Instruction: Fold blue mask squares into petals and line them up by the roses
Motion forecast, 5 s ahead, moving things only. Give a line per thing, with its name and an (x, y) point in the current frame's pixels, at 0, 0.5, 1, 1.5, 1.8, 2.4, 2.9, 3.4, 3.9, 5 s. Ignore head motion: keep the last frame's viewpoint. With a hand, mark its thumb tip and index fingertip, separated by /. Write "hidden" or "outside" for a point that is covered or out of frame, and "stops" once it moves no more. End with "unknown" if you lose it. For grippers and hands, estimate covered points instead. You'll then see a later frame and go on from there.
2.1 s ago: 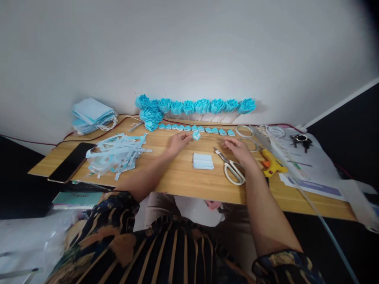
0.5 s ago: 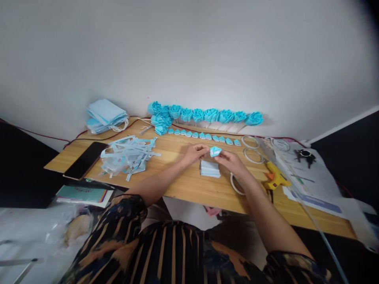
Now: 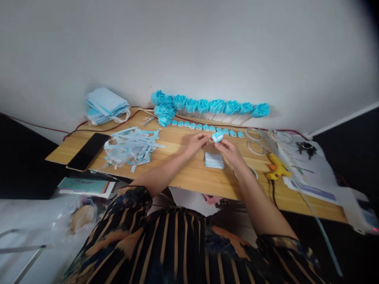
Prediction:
folded blue mask petal: (217, 137) (218, 136) (253, 133) (229, 137) (213, 138) (211, 139) (210, 138) (187, 134) (175, 128) (176, 125)
left hand: (213, 136)/(210, 139) (211, 136)/(210, 139) (209, 136)/(209, 139) (210, 136)/(210, 140) (210, 135)/(210, 140) (206, 141)/(207, 142) (206, 141)/(206, 143) (185, 134)/(182, 135) (172, 130)/(169, 132) (172, 127)/(170, 129)
right hand: (214, 145)/(213, 144) (219, 140)/(218, 141) (251, 138)/(251, 140) (232, 140)/(230, 134) (225, 136)/(221, 133) (241, 169)/(236, 163) stops

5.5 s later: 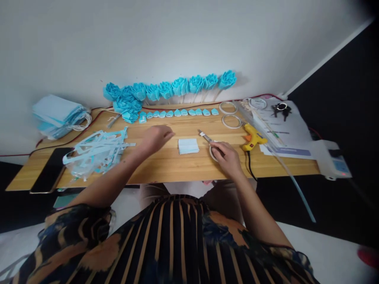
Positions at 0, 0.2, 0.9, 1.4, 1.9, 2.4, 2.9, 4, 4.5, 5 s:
blue and white mask square: (188, 145) (188, 145) (192, 144) (189, 133) (180, 131) (186, 121) (177, 127) (179, 127) (179, 123) (184, 121)
left hand: (171, 133)/(169, 135) (186, 144)/(185, 146) (186, 145)/(187, 147) (185, 133)/(184, 138) (172, 118)/(183, 119) (173, 121)/(187, 126) (174, 122)/(177, 121) (176, 121)/(178, 118) (177, 125)/(173, 114) (182, 126)/(183, 124)
right hand: (213, 149)/(208, 145) (214, 149)/(208, 145) (215, 148)/(209, 145) (189, 134)/(189, 129) (186, 123)/(184, 123) (192, 120)/(190, 120) (182, 131)/(181, 132) (187, 126)/(186, 117) stops

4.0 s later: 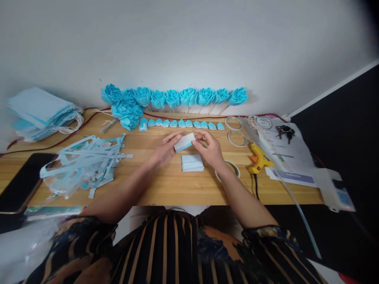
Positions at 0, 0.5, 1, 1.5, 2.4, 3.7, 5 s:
blue and white mask square: (185, 142) (185, 137) (191, 137) (187, 137) (190, 138) (184, 137) (184, 138)
left hand: (182, 136)/(184, 132) (183, 140)/(179, 127) (189, 143)/(189, 139) (187, 140)/(185, 147) (190, 142)/(185, 150) (183, 138)/(180, 143) (188, 143)/(185, 148)
right hand: (193, 142)/(193, 133) (193, 142)/(193, 130) (192, 142)/(192, 130) (191, 144)/(190, 130) (189, 145)/(189, 131) (198, 145)/(190, 133) (192, 143)/(191, 144)

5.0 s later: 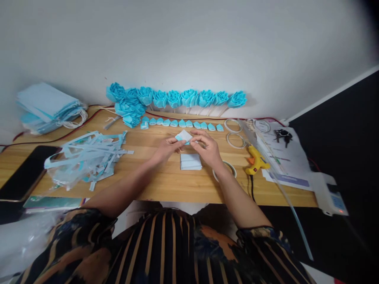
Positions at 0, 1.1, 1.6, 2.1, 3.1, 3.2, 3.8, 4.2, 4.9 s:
blue and white mask square: (184, 136) (184, 136) (184, 138) (185, 138) (188, 137) (187, 137) (188, 138) (189, 139) (193, 147)
left hand: (187, 142)/(184, 146) (186, 140)/(182, 145) (188, 142)/(186, 147) (189, 142)/(185, 149) (188, 140)/(183, 146) (188, 141)/(182, 148) (187, 141)/(183, 147) (188, 140)/(185, 147) (192, 149)/(187, 153)

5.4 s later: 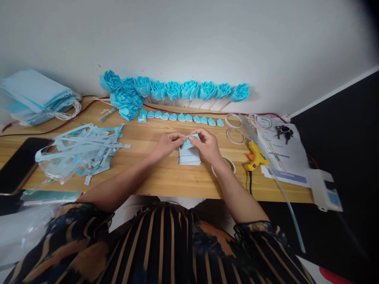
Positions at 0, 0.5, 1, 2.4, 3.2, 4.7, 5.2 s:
blue and white mask square: (188, 142) (184, 141) (184, 141) (187, 140) (189, 136) stops
right hand: (189, 138)/(191, 136) (191, 140)/(188, 140) (189, 141)/(187, 141) (187, 140)/(186, 130) (193, 133)/(193, 125) (194, 132)/(193, 124) (190, 137)/(191, 123)

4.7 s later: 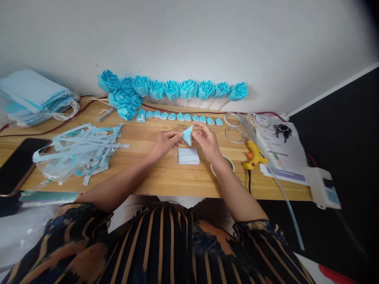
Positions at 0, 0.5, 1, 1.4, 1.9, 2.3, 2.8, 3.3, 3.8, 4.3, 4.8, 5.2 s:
right hand: (192, 131)/(192, 124) (188, 136)/(189, 122) (189, 136)/(188, 125) (187, 137)/(187, 127) (188, 138)/(187, 133) (188, 138)/(189, 135) (192, 131)/(188, 131) (187, 136)/(188, 141) (187, 136)/(189, 140) (184, 141)/(189, 145) (188, 136)/(191, 140) (189, 135)/(191, 139)

